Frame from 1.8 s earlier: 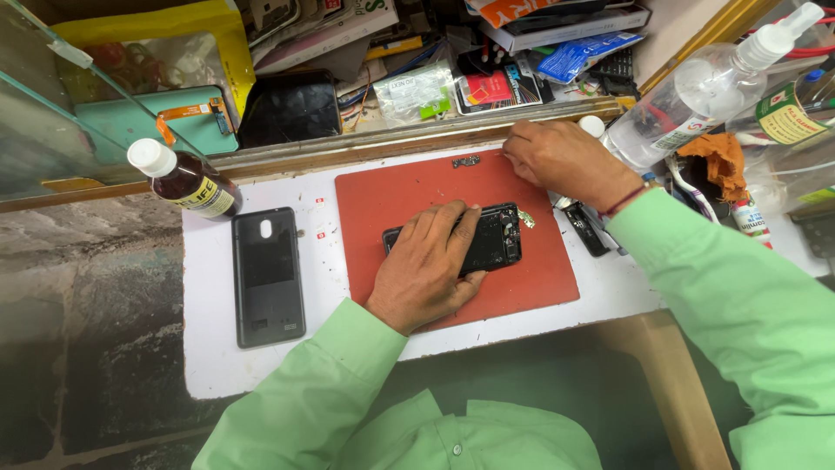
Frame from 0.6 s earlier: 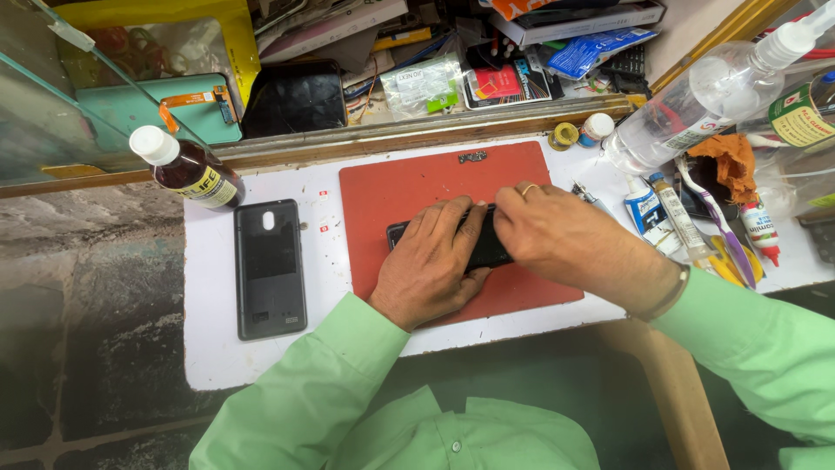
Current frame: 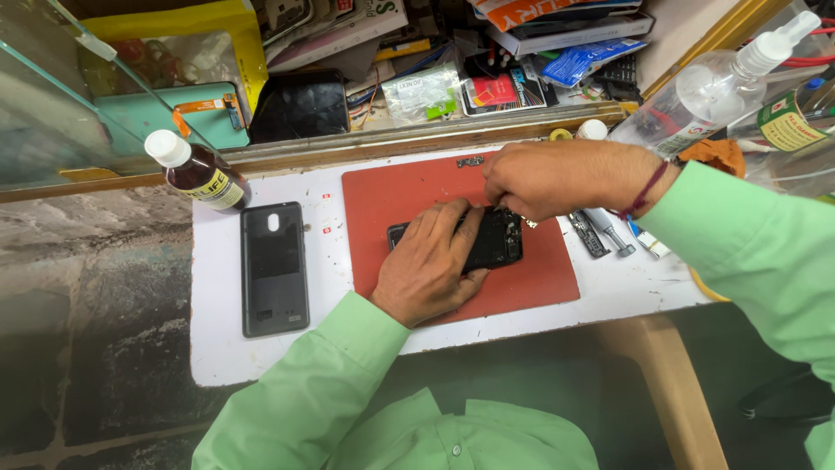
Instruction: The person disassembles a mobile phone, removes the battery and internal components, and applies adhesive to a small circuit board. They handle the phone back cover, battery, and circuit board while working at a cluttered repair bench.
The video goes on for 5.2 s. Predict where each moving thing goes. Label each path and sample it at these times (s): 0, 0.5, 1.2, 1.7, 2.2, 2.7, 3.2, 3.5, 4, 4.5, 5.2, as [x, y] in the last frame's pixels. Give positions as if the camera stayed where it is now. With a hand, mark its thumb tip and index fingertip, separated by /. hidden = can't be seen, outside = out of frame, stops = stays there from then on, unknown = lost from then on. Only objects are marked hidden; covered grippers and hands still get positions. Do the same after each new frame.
black phone body without back cover: [459, 240] [458, 241] [444, 206] [422, 196] [421, 196] [430, 196] [499, 230] [485, 255] [480, 258] [463, 266] [463, 266]
black rectangular phone battery: [484, 242] [482, 242] [437, 219] [418, 212] [417, 214] [425, 220] [490, 235] [495, 255] [492, 253] [347, 226] [310, 260]
thin metal pin: hidden [493, 220] [508, 243] [467, 194] [467, 198] [465, 212] hidden hidden hidden hidden hidden
left hand: [480, 274]/[479, 206] [480, 271]/[475, 206] [472, 234]/[414, 173] [460, 215]/[391, 166] [463, 215]/[392, 168] [466, 224]/[396, 161] [507, 267]/[491, 184] [500, 289]/[500, 221] [505, 285]/[497, 214] [390, 236]/[335, 197] [258, 240]/[303, 235]
right hand: [517, 203]/[501, 206] [506, 213]/[498, 213] [515, 256]/[511, 241] [477, 205]/[480, 192] [477, 203]/[476, 196] [482, 217]/[478, 212] [559, 267]/[553, 262] [578, 277]/[573, 270] [548, 274]/[538, 267] [537, 275]/[530, 270] [457, 320]/[446, 312]

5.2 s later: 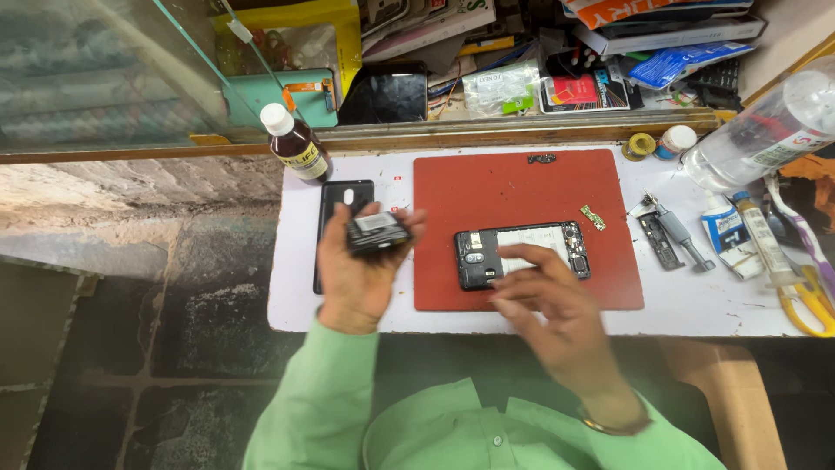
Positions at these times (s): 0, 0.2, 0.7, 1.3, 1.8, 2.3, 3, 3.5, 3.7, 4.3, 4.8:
black rectangular phone battery: [377, 232] [410, 233] [426, 226] [331, 222] [347, 228] stops
thin metal pin: hidden [445, 284] hidden hidden hidden hidden [639, 248] [649, 245] [647, 245] [636, 248] hidden
left hand: [335, 207]/[374, 208] [368, 205]/[416, 205] [392, 215]/[398, 190] [329, 230]/[330, 252] [349, 233]/[320, 268] [353, 232]/[312, 255] [487, 292]/[475, 225] [486, 289]/[470, 218] [487, 289]/[472, 218] [488, 288]/[473, 213] [488, 288]/[475, 212]
right hand: [510, 303]/[500, 294] [458, 290]/[452, 281] [469, 255]/[460, 245] [453, 242]/[442, 232] [614, 263]/[607, 249] [608, 265]/[609, 254] [639, 258]/[649, 244] [657, 253]/[663, 244] [658, 252]/[663, 243] [640, 255]/[649, 244] [597, 250]/[597, 235]

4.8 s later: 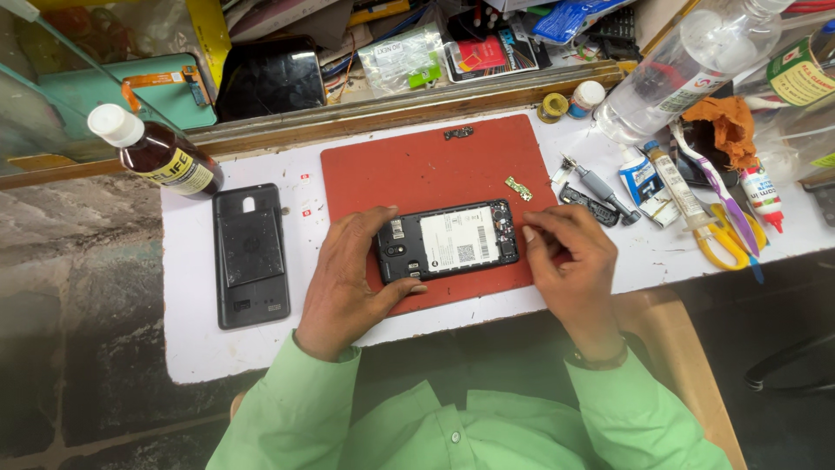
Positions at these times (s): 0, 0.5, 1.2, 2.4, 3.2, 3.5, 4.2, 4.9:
small green circuit board: [518, 188] [518, 188] [518, 188] [518, 188] [519, 187] [522, 190] [534, 194] [531, 196]
left hand: [422, 291]/[392, 211] [424, 290]/[393, 211] [424, 290]/[394, 211] [425, 292]/[399, 217] [427, 287]/[398, 221] [417, 272]/[399, 229] [493, 202]/[493, 190] [503, 189]/[492, 184]
right hand: [528, 229]/[526, 213] [513, 236]/[514, 222] [522, 242]/[521, 235] [488, 234]/[499, 224] [522, 199]/[531, 187] [532, 198]/[537, 193] [547, 203]/[550, 197] [543, 206]/[546, 197]

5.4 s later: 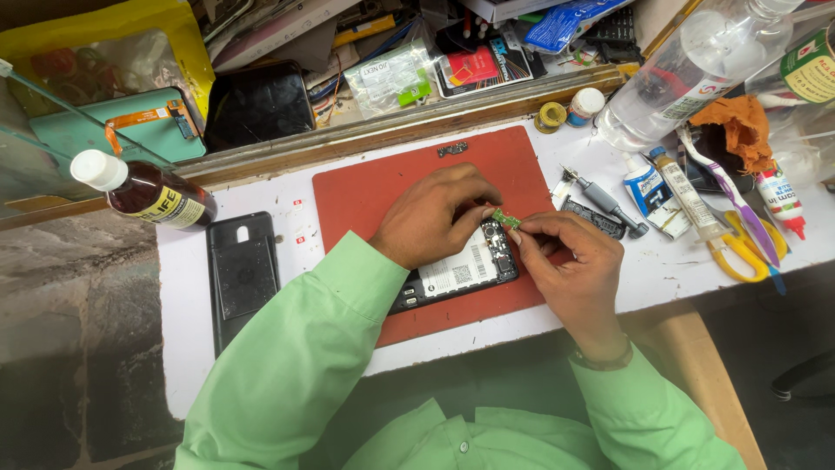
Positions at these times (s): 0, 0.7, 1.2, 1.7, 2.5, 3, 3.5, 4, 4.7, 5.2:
left hand: [487, 214]/[492, 203] [488, 212]/[478, 213] [487, 213]/[474, 215] [485, 213]/[480, 207] [486, 211]/[494, 190] [486, 213]/[496, 193] [486, 209]/[490, 190] [491, 216]/[496, 195] stops
right hand: [519, 233]/[523, 225] [521, 234]/[523, 220] [509, 224]/[512, 204] [520, 221]/[522, 208] [515, 234]/[514, 214] [517, 226]/[516, 210] [522, 219]/[521, 207] [514, 223]/[513, 208] stops

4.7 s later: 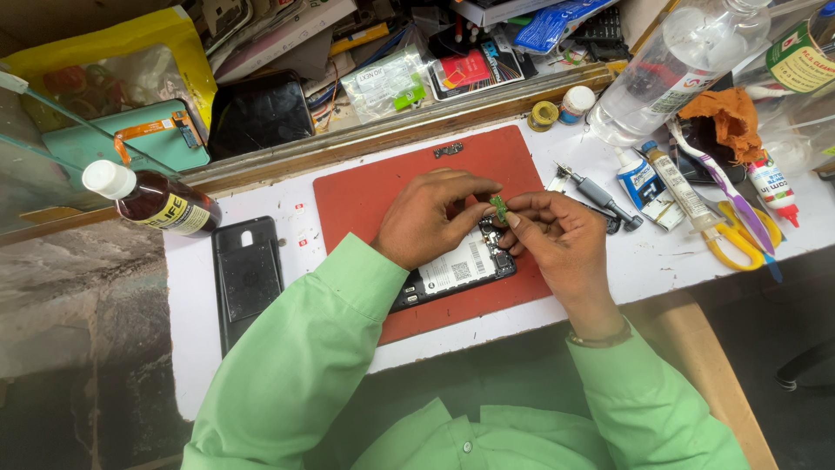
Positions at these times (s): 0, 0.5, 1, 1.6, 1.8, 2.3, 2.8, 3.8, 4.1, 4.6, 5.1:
small green circuit board: [500, 209] [499, 210] [498, 211] [491, 242] [469, 241] [479, 247] [480, 246] [467, 252] stops
left hand: [487, 212]/[496, 189] [489, 207]/[497, 189] [491, 208]/[494, 191] [460, 206]/[447, 200] [448, 234]/[446, 228] [452, 257]/[460, 239] [448, 267]/[475, 243] [467, 265]/[459, 234] [467, 268]/[459, 236] [455, 241]/[456, 221] [445, 228]/[440, 227]
right hand: [513, 218]/[510, 204] [512, 218]/[507, 204] [513, 223]/[509, 205] [502, 248]/[508, 234] [481, 251]/[483, 248] [494, 258]/[498, 242] [498, 258]/[501, 244] [500, 258]/[503, 245] [510, 258]/[517, 240] [517, 240]/[516, 227] [509, 222]/[498, 210]

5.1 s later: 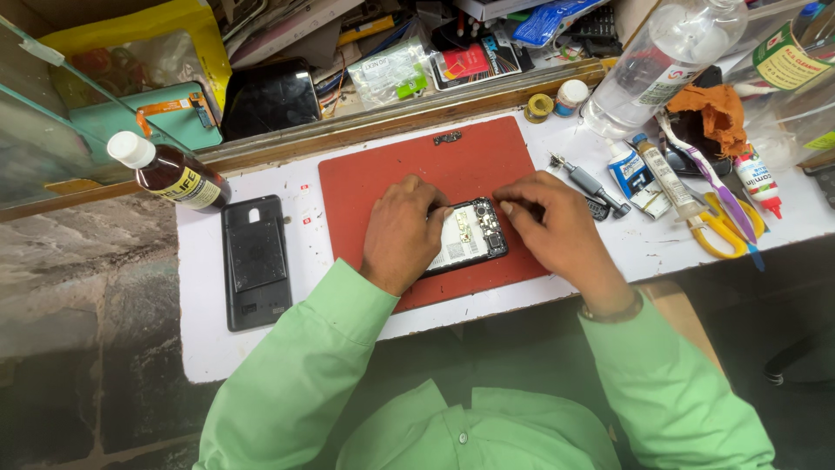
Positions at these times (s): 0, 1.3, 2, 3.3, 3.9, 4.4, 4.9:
small green circuit board: [465, 230] [465, 230] [473, 242] [475, 242] hidden hidden [476, 242]
left hand: [448, 210]/[443, 209] [450, 209]/[446, 207] [466, 216]/[467, 212] [481, 206]/[472, 202] [477, 203]/[467, 195] [477, 206]/[466, 202] [470, 189]/[461, 191]
right hand: [509, 204]/[498, 193] [486, 213]/[487, 198] [496, 208]/[494, 198] [504, 205]/[498, 196] [503, 205]/[502, 197] [505, 206]/[503, 195] [657, 179]/[673, 171]

